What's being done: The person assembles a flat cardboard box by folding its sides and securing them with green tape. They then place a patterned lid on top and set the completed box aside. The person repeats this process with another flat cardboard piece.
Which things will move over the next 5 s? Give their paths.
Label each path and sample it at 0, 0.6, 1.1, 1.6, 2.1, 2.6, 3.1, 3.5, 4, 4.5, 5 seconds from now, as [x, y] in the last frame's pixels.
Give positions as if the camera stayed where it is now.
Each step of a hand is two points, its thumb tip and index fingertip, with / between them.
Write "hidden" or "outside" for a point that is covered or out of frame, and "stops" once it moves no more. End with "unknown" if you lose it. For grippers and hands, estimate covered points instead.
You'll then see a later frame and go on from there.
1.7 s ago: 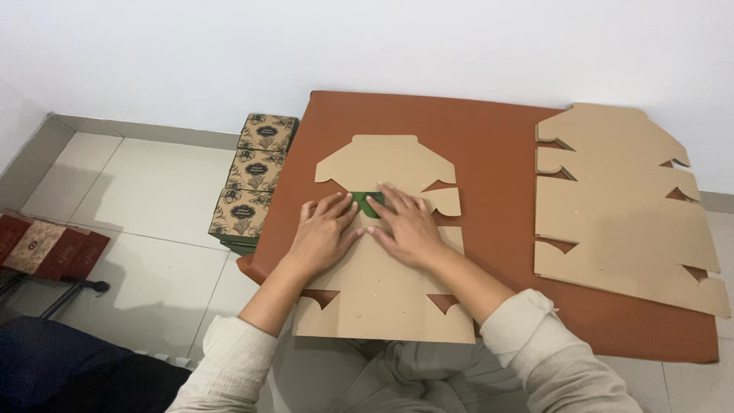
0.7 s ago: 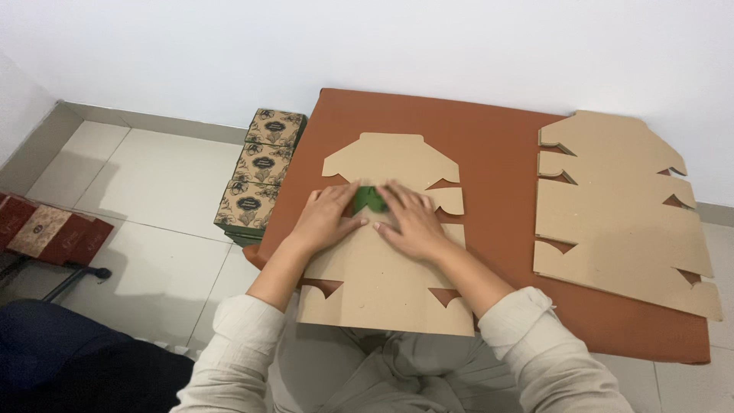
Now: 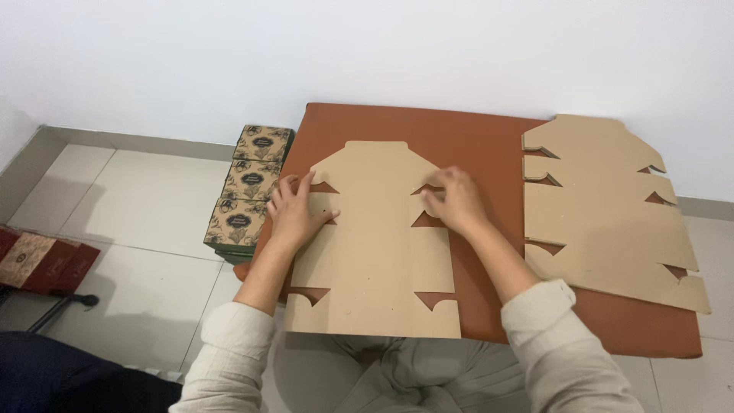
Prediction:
die-cut cardboard box blank with green printed side: [375, 239] [388, 239] [420, 236] [420, 237] [421, 239] [419, 237] stops
left hand: [334, 215]/[313, 172] [391, 223]/[380, 175] [422, 224]/[422, 179] [432, 205]/[433, 158] [433, 203]/[437, 168] [432, 203]/[437, 169] [413, 191]/[405, 149] [387, 193]/[355, 162] [386, 182]/[366, 152] [392, 184]/[395, 158] [392, 172]/[396, 153]
right hand: [423, 197]/[427, 187] [439, 178]/[453, 160] [464, 175]/[469, 171] [442, 190]/[447, 173] [462, 167]/[455, 159] [459, 190]/[454, 189] [441, 189]/[453, 166] [454, 176]/[462, 143] [411, 189]/[397, 171] [410, 188]/[416, 149] [409, 190]/[406, 165]

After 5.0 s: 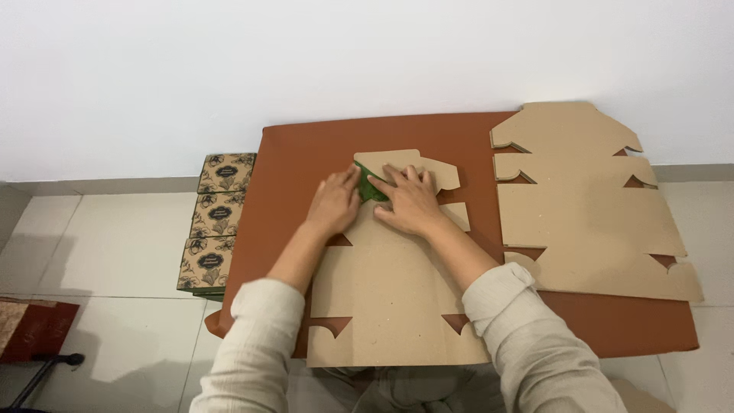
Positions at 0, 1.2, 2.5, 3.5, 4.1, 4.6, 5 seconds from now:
die-cut cardboard box blank with green printed side: [391, 255] [392, 255] [384, 266] [387, 252] [386, 244] [387, 245] [384, 277]
left hand: [358, 192]/[360, 170] [360, 216]/[352, 198] [364, 374]/[365, 347] [358, 292]/[353, 278] [371, 335]/[378, 316] [358, 355]/[361, 315] [321, 359]/[350, 341]
right hand: [377, 210]/[371, 182] [378, 210]/[375, 175] [427, 377]/[417, 348] [426, 300]/[426, 289] [408, 324]/[381, 305] [429, 343]/[424, 311] [437, 359]/[416, 329]

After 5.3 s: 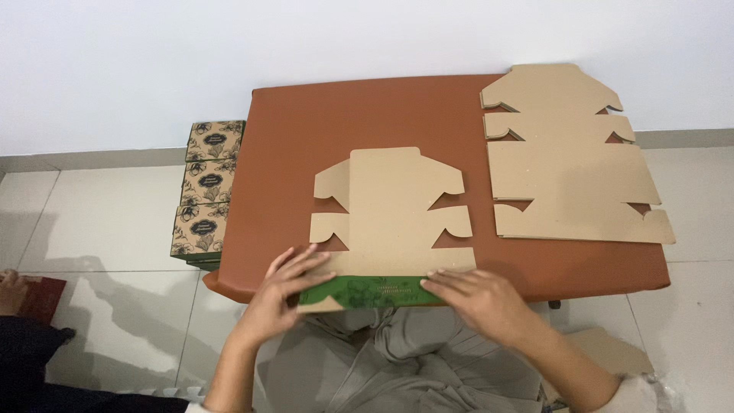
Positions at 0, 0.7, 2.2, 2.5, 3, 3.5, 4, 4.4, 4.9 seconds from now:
die-cut cardboard box blank with green printed side: [390, 234] [388, 207] [388, 207] [389, 206] [390, 204] [388, 206] [387, 232] [382, 230] [391, 230]
left hand: [305, 307]/[335, 274] [338, 231]/[319, 221] [361, 242]/[353, 204] [346, 242]/[344, 204] [350, 244]/[341, 203] [346, 243]/[297, 189] [290, 238]/[280, 208] [314, 231]/[318, 218] [396, 262]/[396, 227]
right hand: [453, 294]/[426, 283] [424, 199]/[419, 195] [426, 238]/[424, 206] [440, 240]/[436, 210] [409, 222]/[415, 175] [403, 212]/[401, 181] [416, 284]/[394, 279] [384, 332]/[378, 273] [400, 168]/[413, 128]

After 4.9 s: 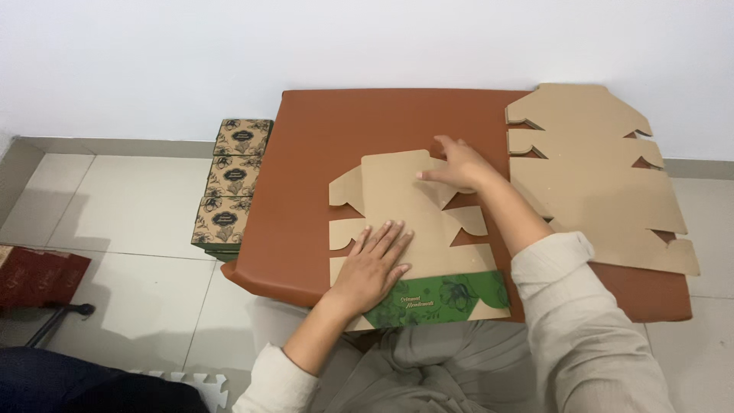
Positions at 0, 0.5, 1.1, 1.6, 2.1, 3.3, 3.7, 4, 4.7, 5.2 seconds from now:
die-cut cardboard box blank with green printed side: [407, 236] [411, 219] [408, 216] [405, 213] [406, 208] [407, 236] [407, 236] [407, 237] [407, 237] [407, 217]
left hand: [410, 267]/[412, 234] [405, 245]/[413, 216] [405, 244]/[410, 215] [361, 174]/[334, 141] [376, 180]/[359, 156] [372, 203]/[375, 195] [366, 202]/[377, 202] [365, 206]/[385, 198] [362, 199]/[387, 184] [394, 186]/[357, 135]
right hand: [421, 176]/[437, 138] [441, 143]/[437, 138] [438, 131]/[435, 138] [425, 168]/[435, 154] [430, 166]/[437, 156] [434, 199]/[425, 191] [464, 210]/[429, 203] [425, 202]/[405, 190] [454, 207]/[439, 187] [412, 184]/[443, 160]

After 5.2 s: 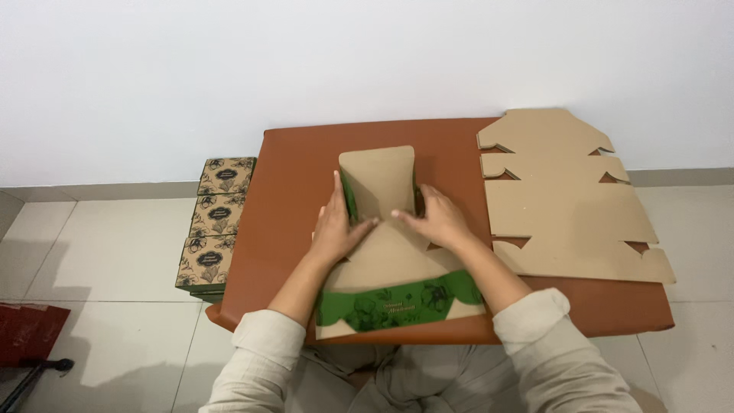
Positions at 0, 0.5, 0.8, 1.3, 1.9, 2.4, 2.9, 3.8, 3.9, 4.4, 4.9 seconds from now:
die-cut cardboard box blank with green printed side: [390, 245] [385, 226] [379, 216] [382, 217] [367, 229] [377, 241] [376, 250] [367, 249] [367, 248] [359, 247] [358, 247]
left hand: [374, 217]/[335, 170] [327, 190]/[328, 195] [312, 186]/[318, 177] [315, 215]/[307, 200] [352, 327]/[357, 321] [392, 352]/[387, 342] [358, 337]/[366, 293] [370, 287]/[353, 270] [369, 287]/[351, 279] [362, 287]/[345, 294] [364, 290]/[363, 286]
right hand: [392, 213]/[421, 187] [432, 183]/[435, 171] [430, 176]/[417, 188] [423, 234]/[417, 221] [436, 278]/[430, 277] [427, 323]/[420, 301] [432, 328]/[421, 335] [433, 326]/[434, 295] [429, 327]/[430, 300] [396, 318]/[404, 313] [406, 305]/[421, 306]

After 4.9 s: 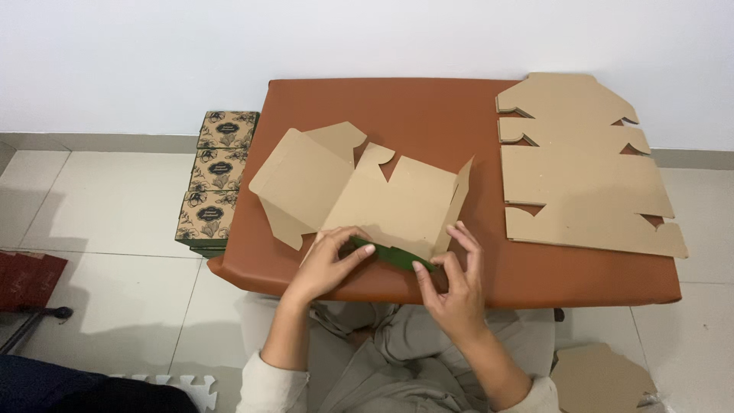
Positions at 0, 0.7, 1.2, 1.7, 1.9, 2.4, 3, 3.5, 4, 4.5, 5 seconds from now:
die-cut cardboard box blank with green printed side: [369, 204] [368, 204] [366, 203] [365, 203] [365, 203] [363, 201] [364, 202] [364, 202] [365, 201] [366, 204] [351, 188]
left hand: [374, 249]/[371, 245] [380, 247]/[382, 251] [378, 248]/[381, 251] [376, 248]/[382, 252] [378, 248]/[383, 251] [382, 251]/[384, 250] [377, 256]/[378, 254] [379, 256]/[381, 254] [382, 255]/[383, 255] [382, 256]/[384, 256] [385, 223]/[388, 222]
right hand: [417, 265]/[432, 267] [418, 258]/[421, 255] [409, 258]/[416, 262] [408, 257]/[415, 259] [408, 259]/[416, 263] [434, 280]/[433, 277] [437, 271]/[440, 271] [429, 271]/[431, 271] [417, 269]/[426, 275] [415, 270]/[416, 264] [434, 217]/[433, 214]

